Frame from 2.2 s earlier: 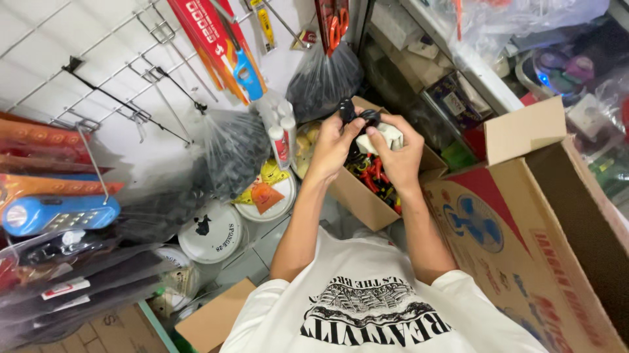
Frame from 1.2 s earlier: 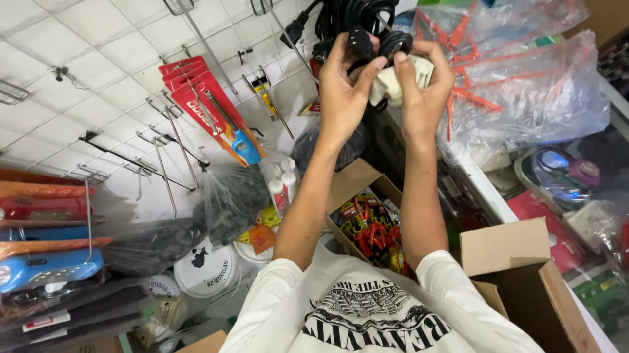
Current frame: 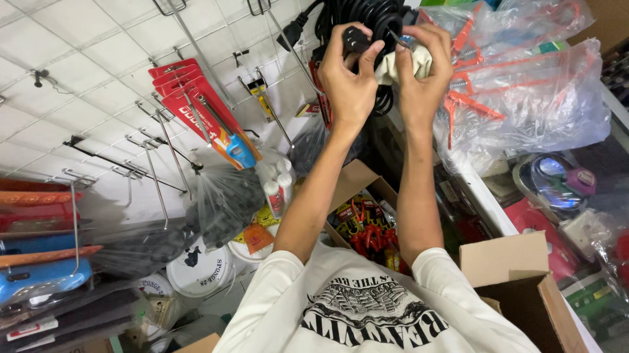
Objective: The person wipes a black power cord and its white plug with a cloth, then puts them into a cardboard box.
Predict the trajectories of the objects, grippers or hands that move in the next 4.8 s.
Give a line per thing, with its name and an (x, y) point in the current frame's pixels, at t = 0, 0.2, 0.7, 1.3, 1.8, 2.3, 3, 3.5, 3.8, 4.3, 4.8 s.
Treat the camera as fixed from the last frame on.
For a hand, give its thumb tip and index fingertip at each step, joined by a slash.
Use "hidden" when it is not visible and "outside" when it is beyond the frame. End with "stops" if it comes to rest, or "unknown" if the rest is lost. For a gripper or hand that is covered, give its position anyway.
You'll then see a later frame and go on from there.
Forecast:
white cloth: (405, 65) (402, 81) (408, 81) (395, 89) (398, 145) (278, 248) outside outside outside outside outside
bundled black power cord: (379, 43) (378, 45) (378, 46) (379, 48) (379, 73) hidden hidden hidden hidden hidden hidden
left hand: (377, 42)/(365, 32) (376, 42)/(362, 32) (381, 40)/(368, 33) (374, 50)/(353, 40) (349, 131)/(347, 125) (250, 266)/(254, 261) outside outside outside outside outside
right hand: (400, 50)/(405, 29) (384, 73)/(402, 40) (392, 71)/(409, 45) (379, 83)/(400, 48) (391, 130)/(399, 120) (266, 244)/(268, 239) outside outside outside outside outside

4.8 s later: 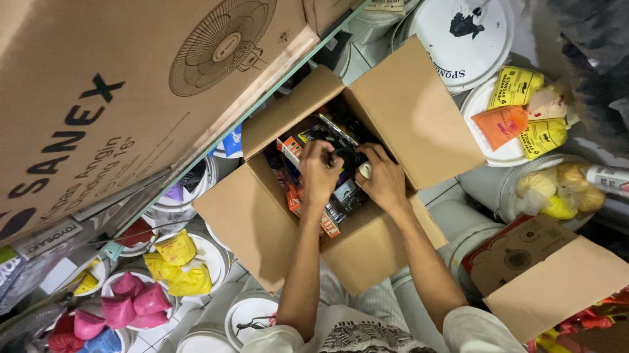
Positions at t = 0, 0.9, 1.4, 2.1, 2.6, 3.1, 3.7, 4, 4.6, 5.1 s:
white cloth: (365, 171) (370, 266) outside outside outside outside outside outside outside outside
bundled black power cord: (343, 155) (326, 237) (494, 293) outside outside outside outside outside outside outside
left hand: (337, 158)/(331, 150) (307, 245)/(296, 236) (501, 312)/(503, 294) outside outside outside outside outside outside outside
right hand: (357, 174)/(358, 150) (346, 264)/(356, 234) outside/(526, 325) outside outside outside outside outside outside outside

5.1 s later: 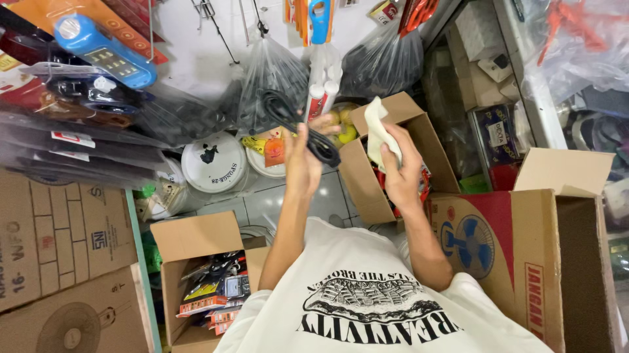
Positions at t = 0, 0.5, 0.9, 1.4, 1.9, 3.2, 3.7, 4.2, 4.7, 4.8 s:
white cloth: (379, 135) (349, 156) (366, 161) (338, 133) (353, 157) (364, 167) (364, 157) (380, 172) (371, 184) (373, 184)
bundled black power cord: (303, 129) (326, 134) (320, 134) (323, 136) (324, 140) (321, 133) (328, 134) (329, 138) (342, 138) (348, 137)
left hand: (300, 125)/(302, 111) (321, 136)/(330, 118) (312, 128)/(320, 120) (319, 123)/(319, 105) (310, 127)/(314, 119) (321, 121)/(304, 114) (338, 126)/(318, 114) (323, 123)/(321, 116) (342, 132)/(344, 119) (343, 133)/(346, 113)
right hand: (380, 148)/(380, 127) (345, 152)/(342, 139) (359, 148)/(351, 141) (346, 157)/(337, 138) (370, 166)/(355, 151) (356, 164)/(356, 153) (347, 172)/(354, 147) (381, 169)/(373, 163) (371, 173)/(364, 159) (374, 175)/(367, 160)

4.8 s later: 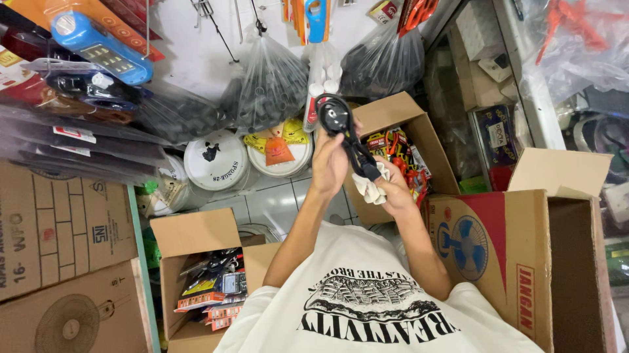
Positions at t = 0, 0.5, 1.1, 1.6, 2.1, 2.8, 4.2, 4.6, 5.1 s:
white cloth: (371, 185) (401, 154) (433, 90) (511, 12) outside outside outside outside (438, 23)
bundled black power cord: (346, 138) (351, 137) (398, 106) (456, 45) outside outside outside outside outside
left hand: (340, 135)/(343, 115) (340, 120)/(333, 96) (414, 60)/(419, 53) outside outside outside outside outside (393, 47)/(397, 38)
right hand: (373, 177)/(366, 161) (407, 138)/(397, 143) (428, 83)/(419, 73) outside outside outside outside outside (432, 22)/(444, 4)

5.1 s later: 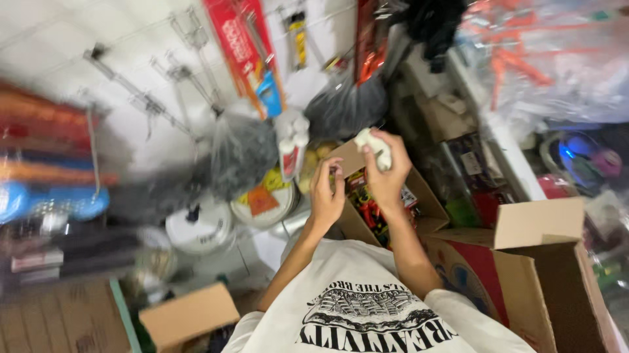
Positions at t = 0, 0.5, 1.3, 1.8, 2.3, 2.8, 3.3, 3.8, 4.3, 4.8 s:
white cloth: (374, 148) (262, 286) outside outside outside outside outside outside outside outside
left hand: (339, 169)/(340, 160) (247, 321)/(242, 314) outside outside outside outside outside outside outside outside
right hand: (368, 147)/(375, 133) (268, 295)/(253, 275) outside outside outside outside outside outside outside outside

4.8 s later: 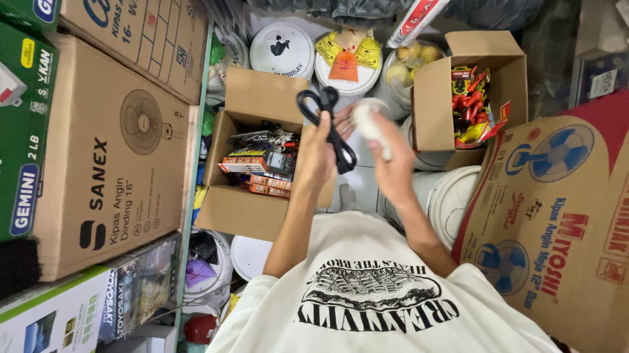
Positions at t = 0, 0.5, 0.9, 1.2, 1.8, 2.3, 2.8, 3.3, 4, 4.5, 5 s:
white cloth: (371, 124) (365, 157) (340, 146) (360, 163) (361, 126) (377, 112) (359, 120) (372, 109) (399, 123) (376, 90) (390, 148)
bundled black power cord: (328, 127) (291, 113) (308, 111) (329, 126) (344, 147) (347, 145) (341, 136) (359, 121) (339, 106) (352, 122) (380, 123)
left hand: (322, 113)/(338, 103) (281, 96)/(306, 101) (306, 101)/(331, 101) (322, 109)/(336, 120) (326, 125)/(357, 139) (330, 125)/(353, 135) (335, 124)/(347, 140) (355, 126)/(361, 124) (345, 123)/(328, 100) (358, 140)/(346, 118) (374, 145)/(372, 114)
right hand: (370, 143)/(373, 122) (373, 159)/(365, 146) (341, 162)/(336, 141) (358, 158)/(352, 149) (365, 144)/(350, 140) (400, 118)/(379, 118) (375, 156)/(349, 132) (379, 133)/(371, 114) (406, 118)/(403, 101) (381, 119)/(367, 98) (382, 123)/(385, 125)

